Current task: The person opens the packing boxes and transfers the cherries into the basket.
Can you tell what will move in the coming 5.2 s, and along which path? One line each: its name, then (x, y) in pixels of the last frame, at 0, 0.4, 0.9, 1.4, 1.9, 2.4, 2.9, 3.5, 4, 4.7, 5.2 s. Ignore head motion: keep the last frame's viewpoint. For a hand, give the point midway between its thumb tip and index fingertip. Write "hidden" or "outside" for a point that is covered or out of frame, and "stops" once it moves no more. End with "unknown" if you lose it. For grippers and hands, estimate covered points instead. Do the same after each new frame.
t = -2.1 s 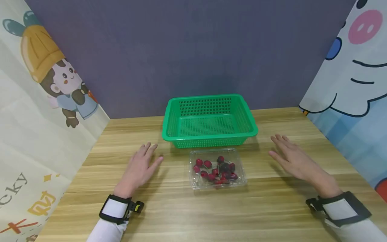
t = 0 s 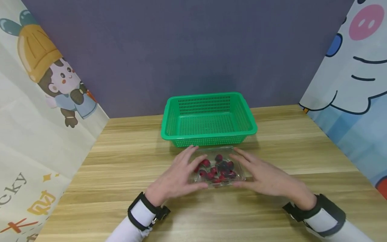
left hand: (209, 172) (213, 173) (215, 172) (216, 172) (217, 171) (217, 169) (218, 169) (217, 168) (217, 168) (215, 165) (213, 159)
right hand: (234, 170) (232, 170) (230, 171) (230, 170) (230, 167) (231, 164) (232, 163) (233, 162) (234, 162) (236, 162) (238, 165)

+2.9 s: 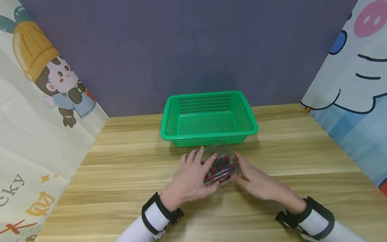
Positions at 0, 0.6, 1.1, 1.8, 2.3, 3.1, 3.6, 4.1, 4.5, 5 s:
clear plastic clamshell box: (218, 166) (217, 167) (217, 166) (217, 169) (215, 171) (211, 175) (211, 177) (209, 178) (208, 177) (206, 179)
left hand: (219, 170) (218, 169) (218, 169) (216, 166) (214, 160) (199, 148) (186, 150) (177, 157) (169, 163) (166, 171)
right hand: (234, 163) (234, 162) (235, 163) (238, 163) (239, 165) (241, 165) (242, 162) (242, 160) (240, 157) (237, 155)

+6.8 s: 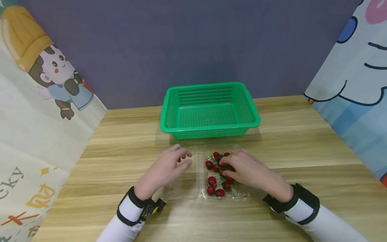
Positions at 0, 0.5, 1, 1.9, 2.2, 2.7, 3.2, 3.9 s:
pair of red cherries: hidden hidden hidden (230, 178) (231, 178) (231, 175) (233, 169) (235, 151)
left hand: (192, 161) (215, 156) (218, 158) (220, 161) (220, 162) (220, 160) (222, 159) (224, 164)
right hand: (223, 172) (223, 173) (223, 176) (226, 172) (227, 172) (231, 168) (236, 159) (241, 145)

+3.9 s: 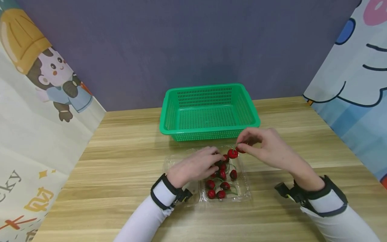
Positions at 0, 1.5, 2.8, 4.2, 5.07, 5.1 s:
pair of red cherries: (235, 153) (242, 121) (240, 122) (228, 123) stops
pair of dark red cherries: (220, 163) (220, 164) (219, 164) (218, 162) (216, 154) (216, 153)
left hand: (223, 166) (224, 166) (223, 165) (223, 163) (220, 154) (220, 153)
right hand: (241, 147) (252, 121) (250, 123) (250, 124) (237, 144) (236, 145)

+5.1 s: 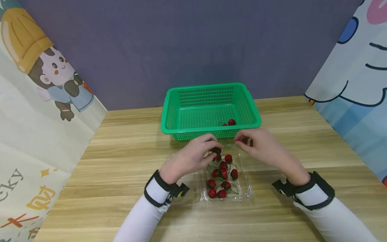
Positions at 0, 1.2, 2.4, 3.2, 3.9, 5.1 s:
pair of dark red cherries: (217, 153) (205, 128) (188, 122) (187, 126) hidden hidden
pair of red cherries: (226, 161) (217, 156) (218, 157) (219, 158) (220, 158) (229, 150)
left hand: (221, 153) (210, 129) (191, 122) (187, 122) (187, 123) (200, 130)
right hand: (238, 145) (218, 170) (221, 172) (222, 172) (220, 172) (229, 145)

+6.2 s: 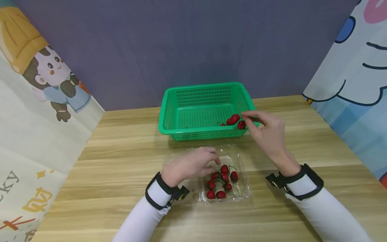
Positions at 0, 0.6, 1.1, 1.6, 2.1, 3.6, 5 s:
pair of red cherries: (216, 175) (217, 175) (217, 175) (216, 174) (216, 174) (217, 167) (218, 149)
left hand: (220, 169) (219, 177) (220, 179) (221, 180) (221, 180) (223, 170) (219, 148)
right hand: (246, 116) (253, 112) (251, 117) stops

